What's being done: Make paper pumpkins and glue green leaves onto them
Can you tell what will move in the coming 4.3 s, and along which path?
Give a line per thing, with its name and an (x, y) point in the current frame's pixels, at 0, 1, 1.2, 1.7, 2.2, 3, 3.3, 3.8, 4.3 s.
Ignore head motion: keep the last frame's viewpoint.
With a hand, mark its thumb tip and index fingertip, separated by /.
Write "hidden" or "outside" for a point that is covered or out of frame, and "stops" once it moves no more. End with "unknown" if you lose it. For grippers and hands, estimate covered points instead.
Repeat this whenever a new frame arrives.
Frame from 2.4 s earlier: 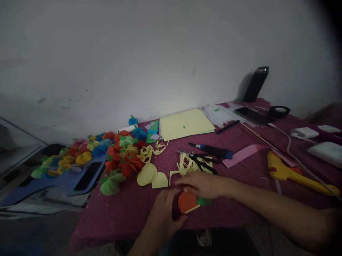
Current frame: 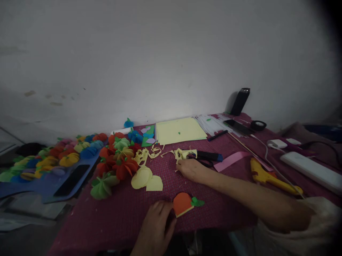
orange and yellow folded paper pumpkin with green leaves: (183, 203) (182, 201) (183, 201) (183, 200) (182, 199) (183, 202) (183, 205) (188, 197) (193, 197)
left hand: (172, 219)/(177, 208) (176, 218)/(175, 195) (178, 216)/(179, 194) (177, 210)/(182, 197) (178, 206)/(179, 192) (179, 207)/(180, 195) (178, 208)/(179, 208) (182, 196)/(185, 195) (194, 213)/(190, 185)
right hand: (181, 171)/(179, 173) (193, 209)/(181, 193) (198, 208)/(185, 192) (196, 209)/(184, 196) (189, 199)/(185, 191) (191, 203)/(184, 197) (190, 207)/(184, 197) (193, 194)/(197, 198) (197, 192)/(201, 194)

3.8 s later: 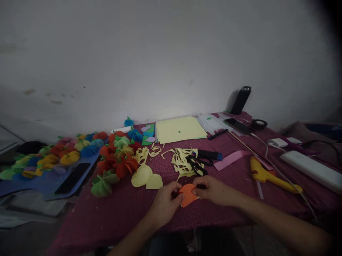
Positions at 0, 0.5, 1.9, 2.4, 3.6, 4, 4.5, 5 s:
orange and yellow folded paper pumpkin with green leaves: (188, 195) (192, 195) (194, 197) (193, 197) (192, 195) (194, 193) stops
left hand: (182, 194)/(185, 193) (193, 210)/(189, 183) (195, 208)/(197, 193) (190, 207)/(193, 196) (186, 194)/(191, 192) (184, 200)/(189, 184) (190, 195)/(193, 197) (189, 195)/(193, 197)
right hand: (193, 192)/(196, 196) (197, 191)/(200, 192) (208, 207)/(200, 195) (208, 207)/(201, 196) (198, 198)/(195, 199) (200, 191)/(199, 195) (201, 192)/(199, 197) (201, 194)/(200, 198)

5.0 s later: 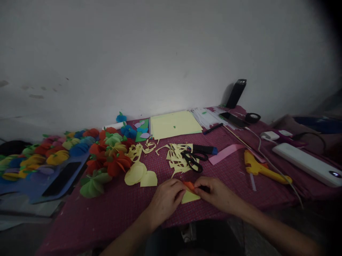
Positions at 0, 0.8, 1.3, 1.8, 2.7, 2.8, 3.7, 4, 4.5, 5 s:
left hand: (184, 192)/(188, 193) (179, 191)/(184, 187) (181, 197)/(184, 184) (176, 201)/(190, 196) (184, 200)/(188, 202) (184, 203)/(189, 203) (184, 199)/(186, 197) (182, 195)/(185, 190) (181, 192)/(182, 183) (180, 186)/(180, 179)
right hand: (196, 189)/(195, 194) (198, 189)/(196, 193) (199, 188)/(199, 192) (198, 193)/(195, 195) (203, 197)/(197, 184) (204, 198)/(197, 185) (206, 196)/(199, 186) (206, 200)/(199, 194) (207, 199)/(198, 191) (204, 201)/(193, 190)

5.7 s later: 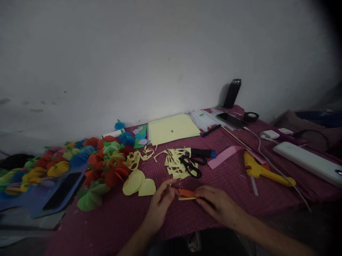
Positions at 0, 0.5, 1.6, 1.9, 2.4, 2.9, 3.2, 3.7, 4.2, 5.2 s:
orange and yellow folded paper pumpkin with green leaves: (186, 194) (187, 184) (185, 178) (185, 178) (184, 182) (185, 178) (182, 183) stops
left hand: (174, 192)/(176, 182) (173, 186)/(168, 174) (176, 187)/(178, 174) (175, 188)/(178, 178) (176, 188)/(178, 176) (174, 181)/(173, 181) (175, 177)/(179, 183) (178, 183)/(179, 186) (184, 191)/(184, 183) (182, 188)/(181, 183)
right hand: (199, 201)/(193, 199) (198, 185)/(195, 188) (194, 177)/(192, 182) (195, 178)/(192, 182) (194, 183)/(191, 186) (196, 181)/(192, 182) (196, 189)/(190, 185) (196, 188)/(194, 170) (196, 187)/(192, 175) (195, 184)/(191, 175)

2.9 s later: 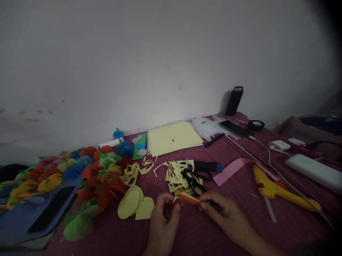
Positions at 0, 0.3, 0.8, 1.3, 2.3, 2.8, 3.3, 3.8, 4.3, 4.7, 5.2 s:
orange and yellow folded paper pumpkin with green leaves: (189, 199) (186, 206) (186, 207) (189, 208) (188, 207) (171, 180) (174, 185) stops
left hand: (176, 202)/(175, 202) (177, 198)/(181, 204) (181, 206)/(183, 209) (188, 216)/(188, 205) (185, 213)/(184, 205) (179, 188)/(179, 191) stops
right hand: (202, 204)/(197, 204) (203, 214)/(196, 209) (202, 214)/(198, 189) (202, 210)/(197, 195) (200, 207)/(196, 195) (181, 179)/(180, 171) (184, 186)/(180, 177) (187, 187)/(178, 178) (187, 188)/(177, 178) (186, 189)/(180, 187) (185, 189)/(178, 186)

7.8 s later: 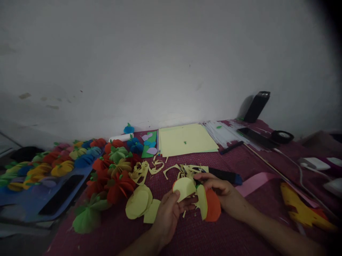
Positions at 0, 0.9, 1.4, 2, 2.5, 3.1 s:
orange and yellow folded paper pumpkin with green leaves: (199, 197) (198, 197) (196, 192) (192, 190) (192, 192) (190, 197)
left hand: (182, 190)/(187, 188) (183, 193)/(186, 186) (183, 192)/(191, 191) (182, 191)/(192, 194) stops
right hand: (203, 195)/(203, 194) (202, 198)/(202, 195) (203, 193)/(201, 189) (202, 190)/(199, 188) (199, 192)/(195, 192) (199, 200)/(194, 194)

